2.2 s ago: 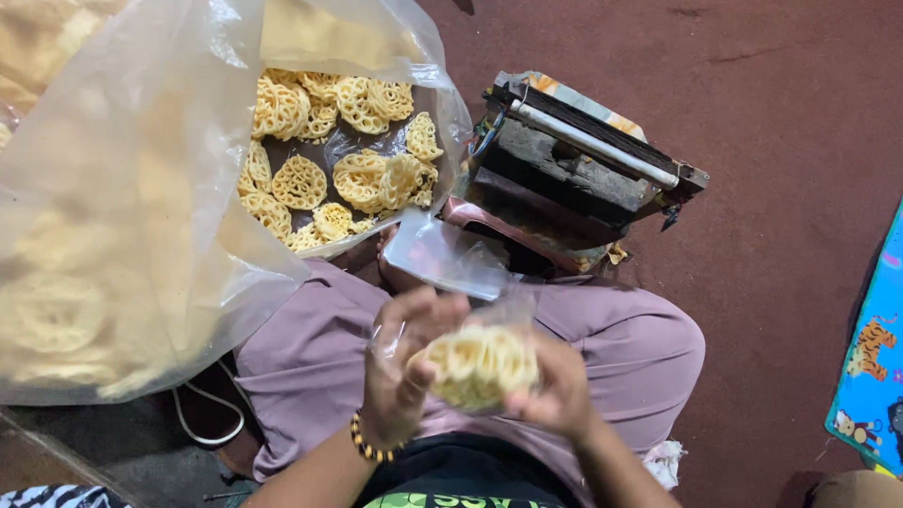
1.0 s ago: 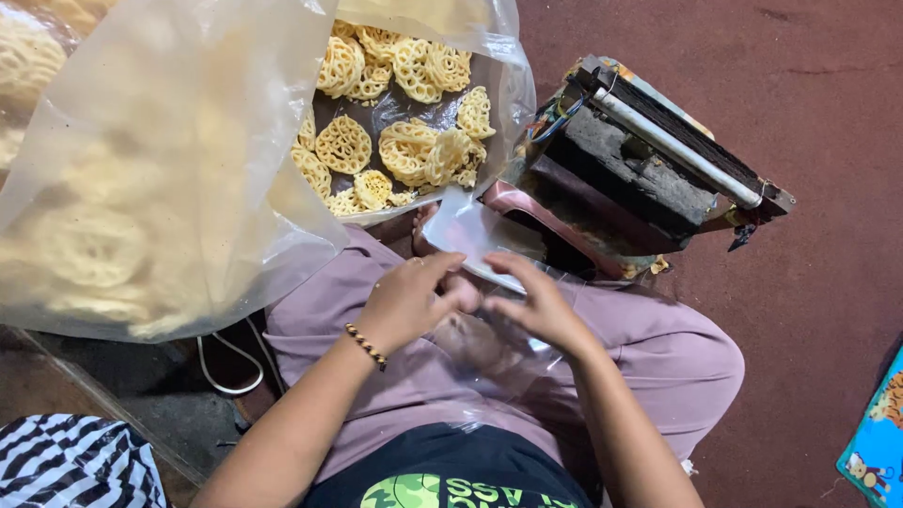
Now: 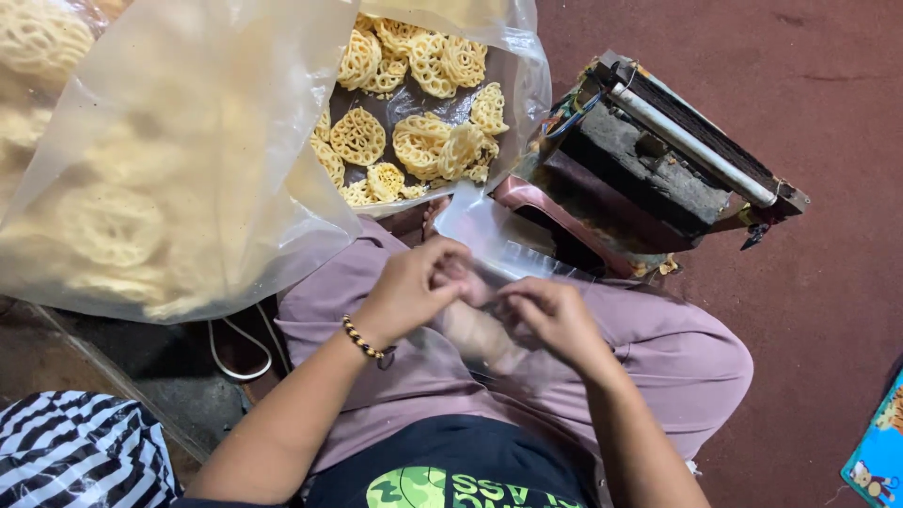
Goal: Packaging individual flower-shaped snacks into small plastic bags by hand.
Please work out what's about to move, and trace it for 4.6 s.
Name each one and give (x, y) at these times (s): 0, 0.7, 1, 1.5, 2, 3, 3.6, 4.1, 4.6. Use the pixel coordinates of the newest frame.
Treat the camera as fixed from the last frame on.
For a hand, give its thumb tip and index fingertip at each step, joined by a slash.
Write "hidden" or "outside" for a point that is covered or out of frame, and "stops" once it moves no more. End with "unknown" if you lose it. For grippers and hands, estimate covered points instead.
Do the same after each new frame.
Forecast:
small clear plastic bag: (487, 308) (402, 316) (389, 299) (391, 266) (399, 296) (517, 334) (487, 320) (483, 308) (518, 365)
pair of yellow flower-shaped crackers: hidden hidden hidden hidden (391, 144) (532, 269) (507, 283) (489, 293) (523, 343)
left hand: (462, 291)/(473, 259) (382, 288)/(376, 238) (372, 265)/(388, 254) (369, 262)/(388, 250) (366, 266)/(380, 264) (510, 317)/(532, 280) (479, 306)/(493, 261) (473, 317)/(466, 235) (473, 378)/(489, 339)
right hand: (505, 307)/(492, 300) (503, 275)/(498, 238) (473, 159)/(454, 135) (363, 135)/(367, 133) (401, 149)/(403, 144) (546, 302)/(558, 275) (523, 340)/(541, 315) (512, 316)/(516, 308) (563, 350)/(564, 327)

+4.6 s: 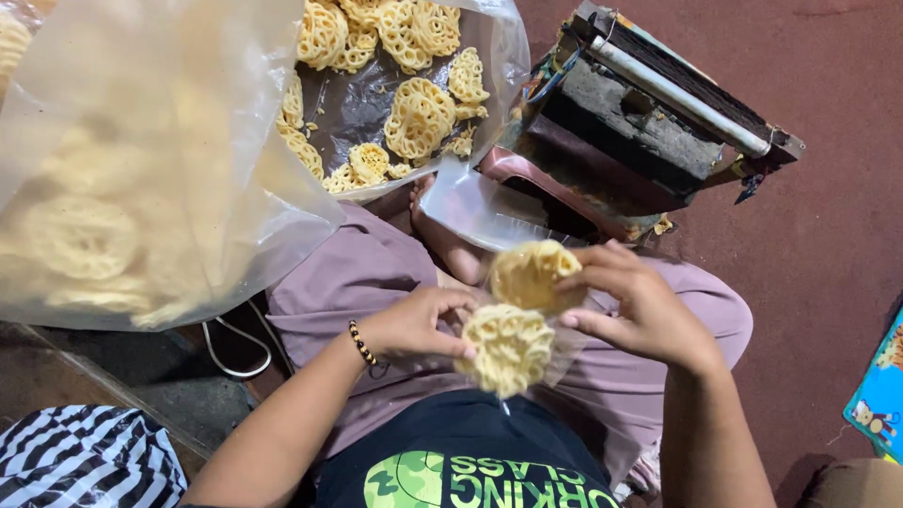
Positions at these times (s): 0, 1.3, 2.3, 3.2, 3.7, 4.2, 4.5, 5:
small clear plastic bag: (515, 339) (543, 325) (627, 205) (619, 171) (591, 287) (517, 319) hidden hidden
pair of yellow flower-shaped crackers: (519, 316) (538, 326) (626, 203) (610, 181) (578, 284) (516, 324) hidden hidden
left hand: (472, 355)/(486, 315) (503, 291)/(507, 280) (584, 165)/(584, 166) (608, 97)/(610, 100) (555, 226)/(562, 229) (495, 301)/(503, 247) (554, 371)/(561, 323) (544, 316)/(560, 294)
right hand: (559, 320)/(559, 297) (628, 316)/(625, 308) (696, 211)/(692, 206) (711, 162)/(707, 161) (695, 258)/(671, 259) (545, 343)/(552, 287) outside (577, 325)/(579, 325)

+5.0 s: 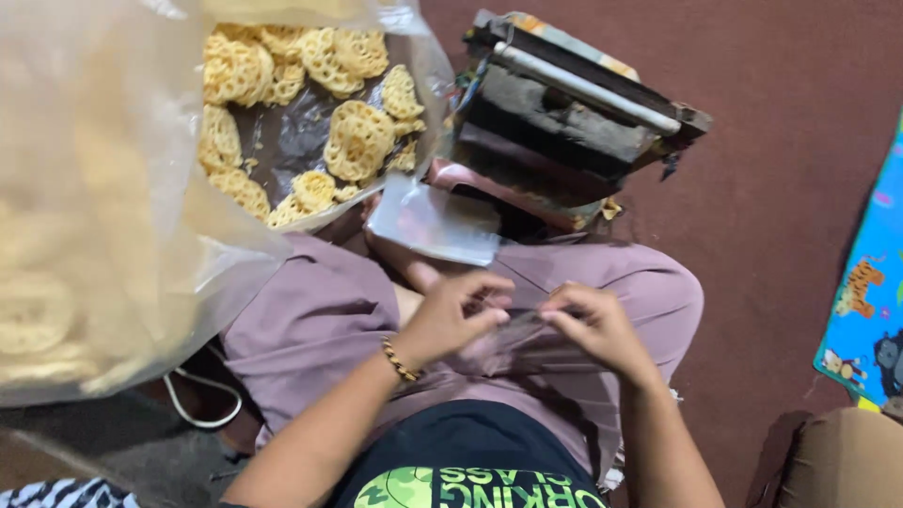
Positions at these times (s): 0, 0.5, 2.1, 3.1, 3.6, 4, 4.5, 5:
small clear plastic bag: (519, 327) (524, 206) (327, 262) (390, 285) (470, 325) (488, 305) (484, 336) (487, 377)
pair of yellow flower-shaped crackers: hidden hidden (337, 139) (410, 257) (499, 339) (491, 299) (487, 330) (487, 377)
left hand: (504, 319)/(516, 295) (432, 304)/(437, 280) (297, 257)/(307, 261) (373, 266)/(380, 231) (459, 307)/(483, 266) (459, 315)/(487, 261) (465, 348)/(444, 260) (488, 377)/(492, 324)
right hand: (539, 323)/(541, 321) (575, 217)/(566, 218) (302, 125)/(320, 121) (444, 273)/(417, 242) (529, 368)/(505, 331) (521, 328)/(524, 302) (536, 314)/(537, 266) (518, 344)/(513, 337)

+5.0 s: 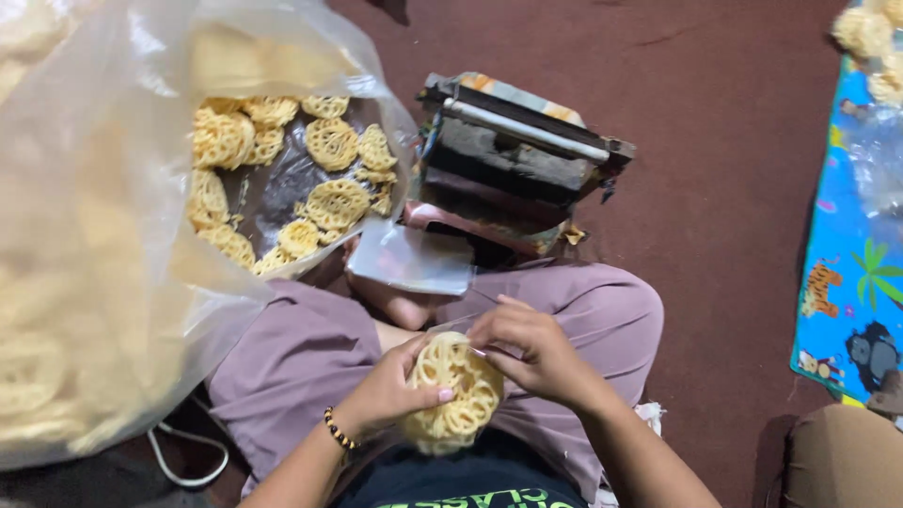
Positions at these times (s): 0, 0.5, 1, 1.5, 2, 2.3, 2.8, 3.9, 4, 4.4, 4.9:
small clear plastic bag: (451, 392) (462, 355) (464, 328) (475, 325) (512, 219) (503, 202) (507, 195) (493, 394) (494, 391) (438, 351) hidden
pair of yellow flower-shaped crackers: (451, 392) (457, 365) (456, 337) (470, 328) (511, 224) (498, 208) (501, 206) (487, 395) (492, 397) (436, 351) hidden
left hand: (454, 393)/(457, 344) (457, 374)/(448, 304) (418, 313)/(424, 307) (415, 294)/(429, 286) (468, 178)/(472, 179) (468, 140)/(468, 141) (471, 137)/(470, 140) (469, 412)/(454, 328) (440, 413)/(461, 386) (389, 305)/(382, 267) (504, 404)/(504, 350)
right hand: (473, 355)/(469, 349) (532, 313)/(519, 282) (540, 318)/(533, 315) (548, 318)/(540, 310) (580, 198)/(577, 194) (566, 172)/(563, 175) (571, 170)/(570, 174) (534, 428)/(504, 362) (533, 434)/(504, 370) (483, 402)/(479, 329) (547, 279)/(552, 246)

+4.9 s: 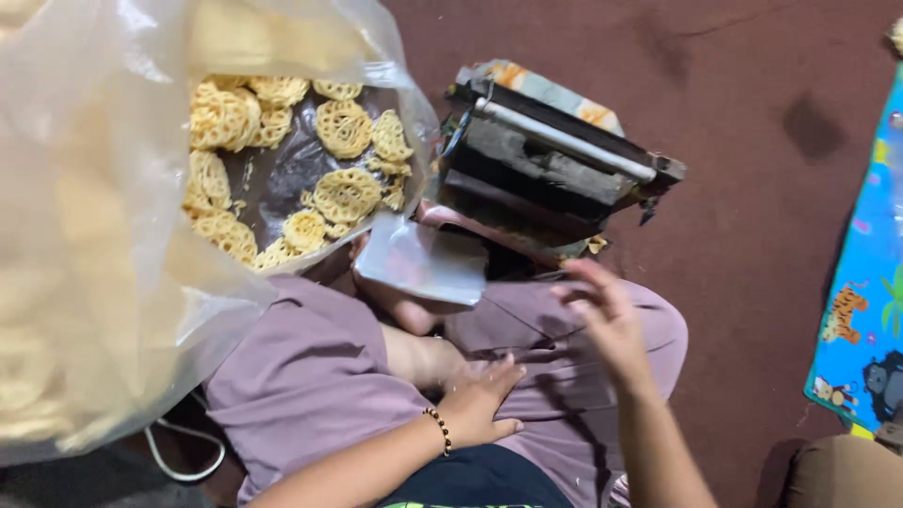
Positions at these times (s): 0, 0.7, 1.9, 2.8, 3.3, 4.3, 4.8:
small clear plastic bag: hidden (473, 360) (372, 356) (339, 328) (339, 327) (341, 323) (339, 319)
left hand: (518, 421)/(520, 364) (436, 347)/(454, 323) (368, 347)/(369, 315) (311, 310)/(320, 295) (306, 307)/(320, 295) (309, 304)/(322, 293) (316, 302)/(323, 288)
right hand: (577, 301)/(584, 264) (505, 350)/(506, 354) (402, 325)/(407, 329) (358, 205)/(355, 190) (361, 207)/(354, 178) unknown

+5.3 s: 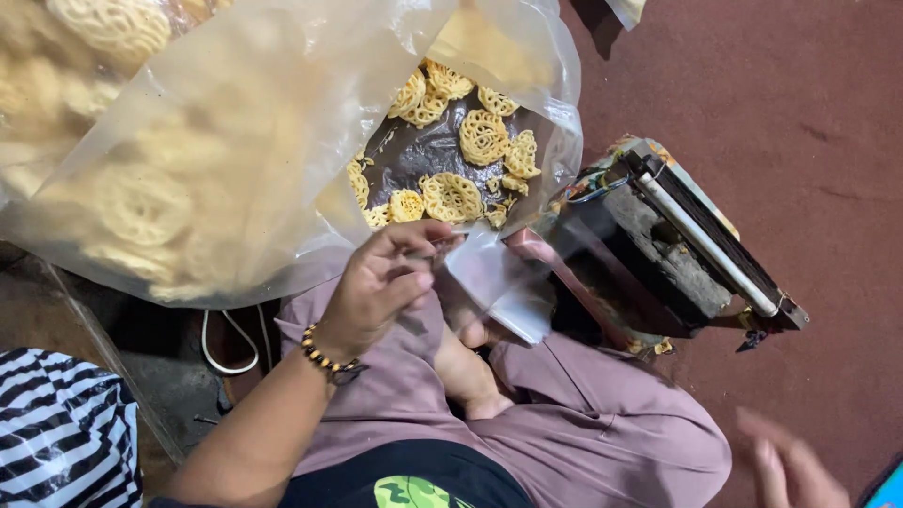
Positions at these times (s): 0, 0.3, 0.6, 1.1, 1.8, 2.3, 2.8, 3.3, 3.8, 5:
small clear plastic bag: (473, 282) (395, 338) (372, 286) (356, 288) (399, 360) (435, 398) (462, 425) (471, 383) (451, 342) (504, 410)
pair of yellow flower-shaped crackers: hidden hidden (475, 140) (445, 201) (462, 313) (470, 396) (467, 434) (486, 376) (463, 331) (500, 417)
left hand: (432, 275)/(435, 255) (374, 297)/(386, 296) (337, 293)/(362, 288) (319, 293)/(337, 302) (385, 332)/(388, 321) (423, 375)/(452, 349) (447, 396)/(484, 379) (443, 360)/(476, 332) (425, 343)/(445, 279) (505, 380)/(520, 330)

